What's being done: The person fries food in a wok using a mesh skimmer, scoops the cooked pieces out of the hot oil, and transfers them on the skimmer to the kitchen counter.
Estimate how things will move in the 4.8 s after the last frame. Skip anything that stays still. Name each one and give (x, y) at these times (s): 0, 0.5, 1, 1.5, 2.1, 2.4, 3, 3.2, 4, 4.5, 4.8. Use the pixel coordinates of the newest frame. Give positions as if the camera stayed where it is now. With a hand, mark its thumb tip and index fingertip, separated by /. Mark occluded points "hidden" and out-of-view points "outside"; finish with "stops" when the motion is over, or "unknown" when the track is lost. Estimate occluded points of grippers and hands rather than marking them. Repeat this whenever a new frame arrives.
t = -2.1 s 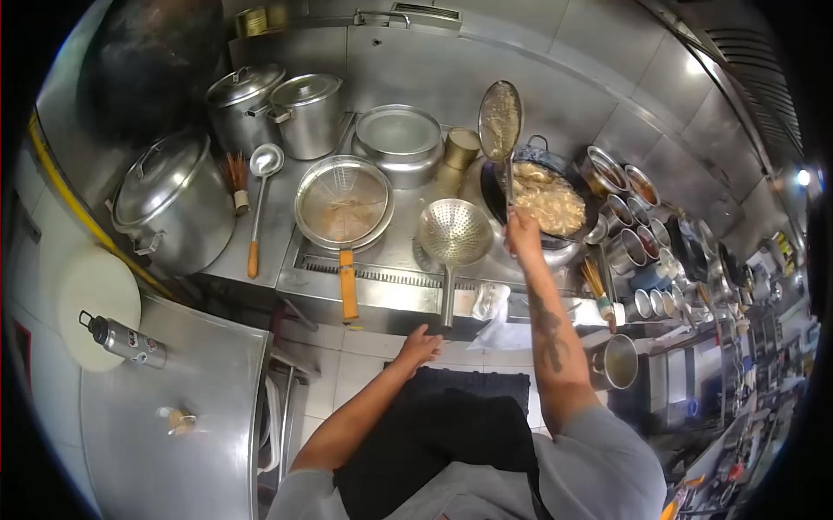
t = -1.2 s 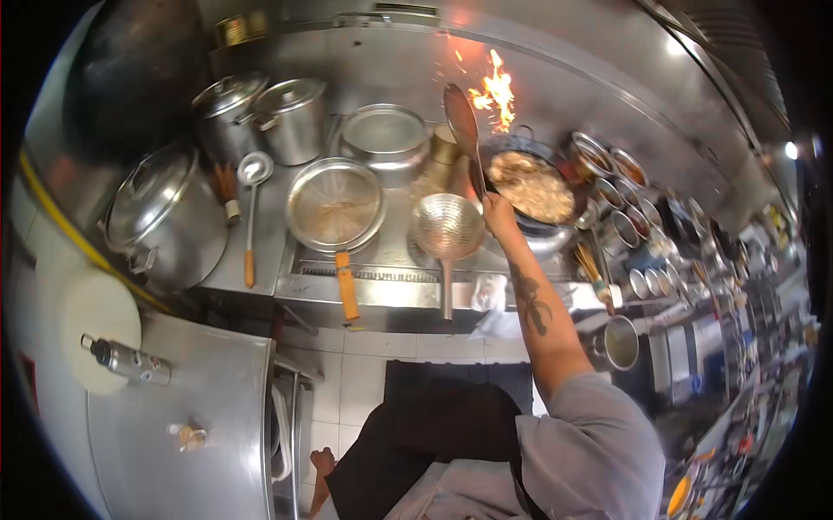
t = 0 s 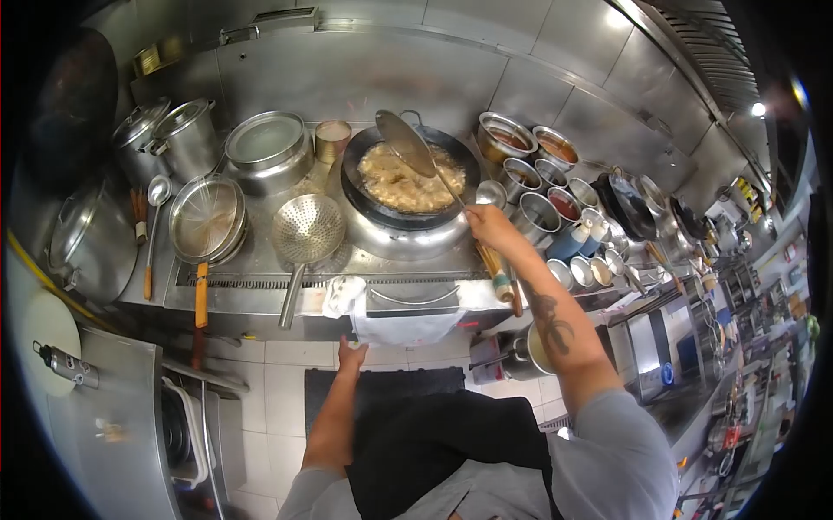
metal mesh skimmer: (406, 143) (436, 160) (437, 155) (484, 159) (434, 172) (438, 154) (479, 151) (465, 171) (430, 172) (448, 155) (437, 144)
white towel with red print: (406, 326) (396, 333) (405, 348) (417, 357) (416, 355) (410, 355) (408, 353) (408, 348) (409, 354) stops
left hand: (367, 345)/(344, 336) (373, 344)/(371, 339) (363, 361)/(358, 357) (361, 375)/(356, 379) (372, 387)/(361, 388) (367, 390)/(358, 388) (359, 391)/(354, 388) (360, 391)/(356, 389) (369, 400)/(364, 396) stops
right hand: (470, 214)/(468, 222) (479, 219)/(475, 226) (491, 222)/(482, 223) (512, 205)/(506, 209) (479, 212)/(473, 214) (482, 209)/(476, 213) (509, 199)/(507, 210) (498, 214)/(492, 216) (482, 217)/(476, 217) (478, 204)/(473, 208) (466, 193)/(463, 202)

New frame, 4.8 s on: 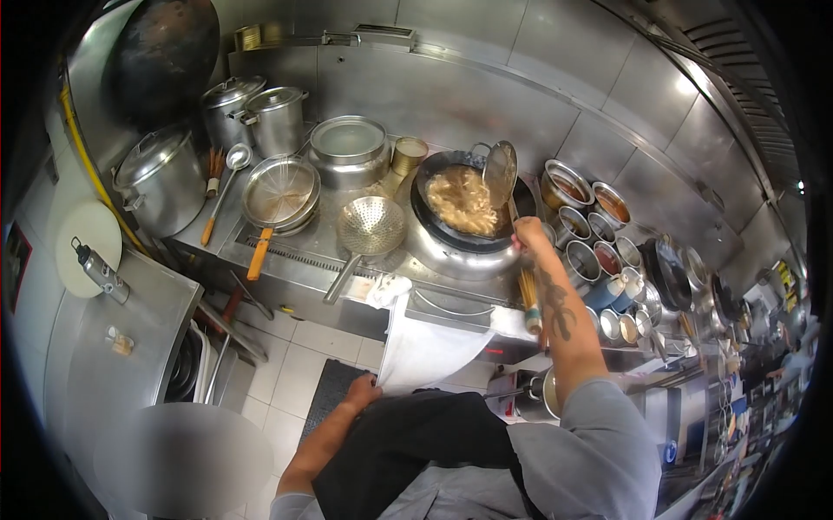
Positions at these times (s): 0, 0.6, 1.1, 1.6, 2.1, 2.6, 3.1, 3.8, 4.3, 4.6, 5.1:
metal mesh skimmer: (501, 174) (516, 177) (512, 206) (484, 197) (506, 183) (507, 175) (497, 176) (524, 203) (511, 194) (513, 180) (532, 194)
white towel with red print: (431, 354) (432, 350) (431, 353) (438, 337) stops
left hand: (380, 389)/(376, 386) (379, 386)/(376, 382) (375, 387)/(373, 384) (330, 417)/(320, 409) (299, 433)/(288, 430) (303, 430)/(291, 426) (309, 422)/(297, 417) (307, 430)/(293, 427) (308, 436)/(295, 432) (308, 430)/(295, 427) (307, 438)/(295, 434)
right hand: (518, 222)/(514, 229) (544, 230)/(538, 232) (537, 251)/(531, 253) (516, 242)/(514, 243) (524, 235)/(518, 237) (531, 233)/(526, 233) (529, 242)/(523, 243) (545, 249)/(539, 252) (539, 247)/(535, 249) (537, 240)/(531, 242) (548, 240)/(543, 244)

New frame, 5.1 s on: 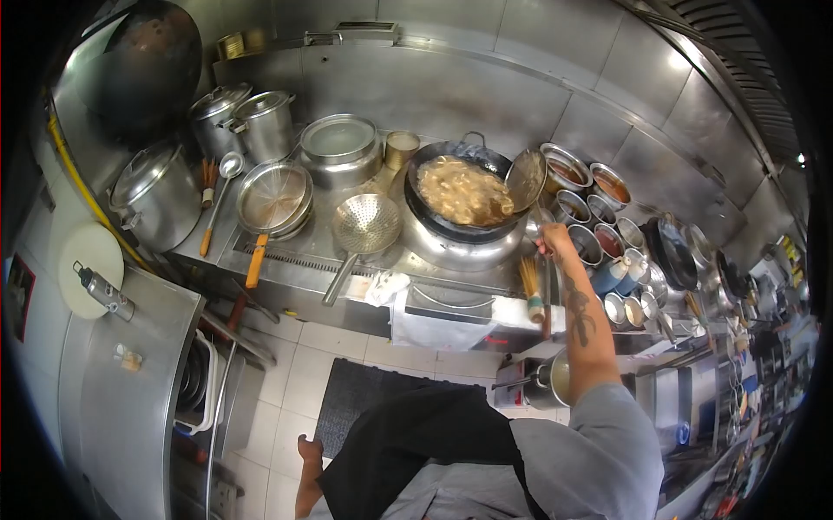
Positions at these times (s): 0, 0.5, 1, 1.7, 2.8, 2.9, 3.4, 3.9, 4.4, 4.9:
metal mesh skimmer: (525, 181) (472, 181) (480, 179) (492, 167) (494, 199) (483, 201) (495, 192) (496, 178) (482, 172) (527, 173)
left hand: (317, 439)/(305, 436) (319, 464)/(307, 461) (319, 455)/(307, 451) (318, 447)/(307, 443) (320, 441)/(312, 439) stops
right hand: (544, 227)/(539, 232) (493, 221)/(492, 223) (520, 222)/(515, 223) (517, 215)/(511, 218) (529, 246)/(522, 247) (522, 246)/(516, 247) (543, 244)/(536, 244) (521, 232)/(517, 235) (521, 229)/(515, 230) (551, 229)/(543, 228)

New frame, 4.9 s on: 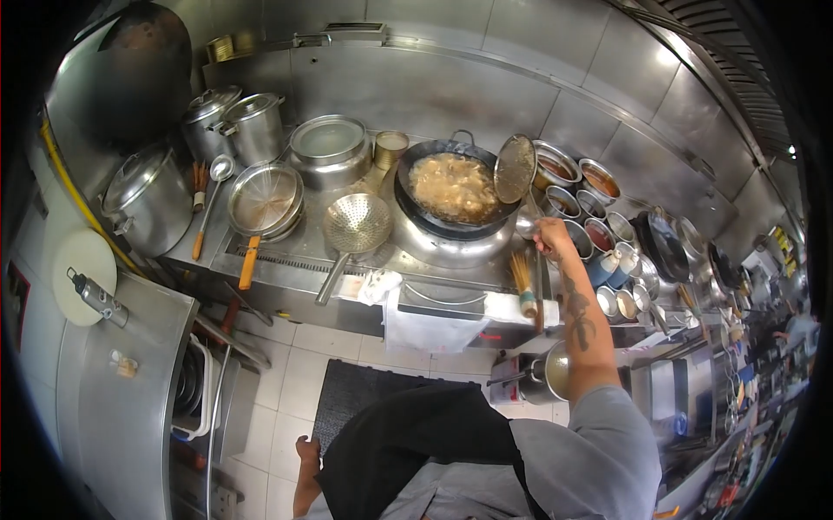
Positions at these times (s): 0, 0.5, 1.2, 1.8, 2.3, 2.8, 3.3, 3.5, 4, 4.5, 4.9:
metal mesh skimmer: (515, 169) (478, 186) (492, 168) (492, 163) (501, 167) (500, 191) (458, 177) (464, 180) (483, 169) (478, 163) (489, 162)
right hand: (540, 223)/(533, 223) (496, 227)/(492, 227) (518, 221)/(512, 222) (521, 220)/(515, 221) (535, 227)/(528, 227) (530, 231)/(525, 235) (485, 217)/(484, 219) (504, 224)/(500, 225) (511, 217)/(505, 219) (506, 218)/(499, 220) (524, 223)/(517, 222)

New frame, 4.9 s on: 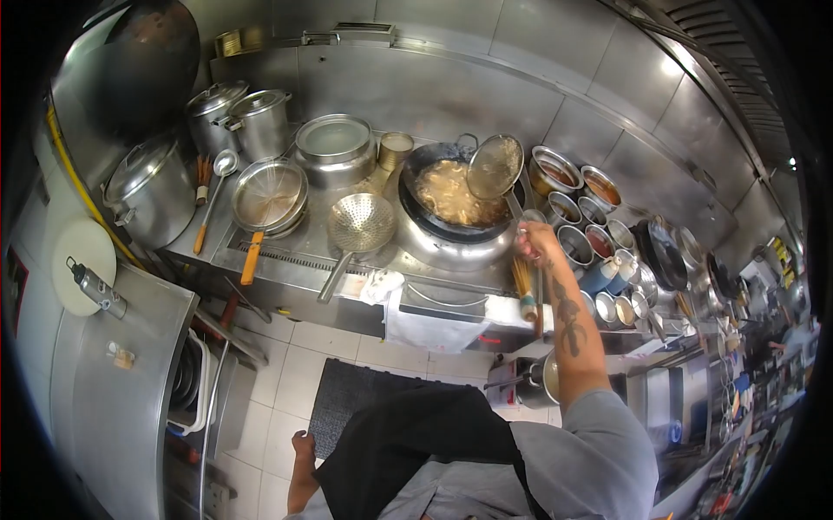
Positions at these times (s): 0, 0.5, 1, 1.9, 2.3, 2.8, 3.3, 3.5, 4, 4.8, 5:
metal mesh skimmer: (496, 166) (502, 197) (469, 195) (484, 164) (478, 169) (502, 168) (503, 184) (488, 189) (496, 168) (507, 193) (484, 189)
left hand: (311, 434)/(306, 431) (314, 443)/(316, 442) (317, 455)/(316, 452) (313, 446)/(314, 443) (312, 434)/(313, 433) (316, 432)/(316, 431) (316, 442)/(316, 440) (314, 442)/(314, 438) (313, 437)/(313, 434) (314, 438)/(314, 436) (315, 451)/(315, 448)
right hand: (528, 227)/(521, 226) (533, 239)/(526, 243) (514, 238)/(509, 240) (513, 225)/(506, 225) (514, 231)/(506, 231) (531, 231)/(524, 231) (521, 231)/(517, 231) (506, 230)/(502, 231) (522, 223)/(517, 225) (533, 228)/(526, 231) (506, 226)/(504, 227)

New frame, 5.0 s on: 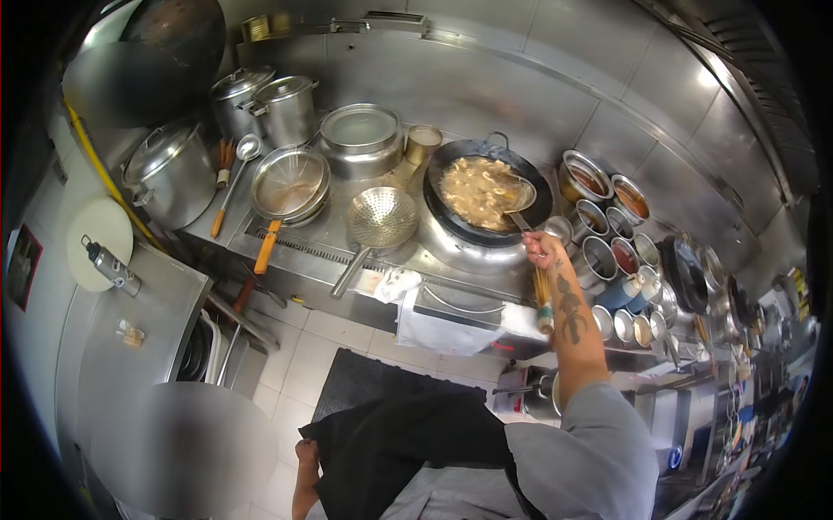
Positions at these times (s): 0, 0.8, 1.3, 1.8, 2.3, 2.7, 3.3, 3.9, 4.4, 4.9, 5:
metal mesh skimmer: (510, 194) (513, 168) (525, 163) (514, 207) (507, 198) (520, 182) (515, 166) (556, 176) (497, 198) (513, 186) (515, 183)
right hand: (530, 234)/(528, 235) (538, 222)/(532, 224) (552, 221)/(545, 221) (546, 254)/(539, 256) (556, 252)/(549, 252) (544, 239)/(538, 241) (547, 234)/(538, 234) (571, 241)/(564, 242) (519, 246)/(517, 247) (545, 247)/(539, 248) (545, 245)/(538, 248)

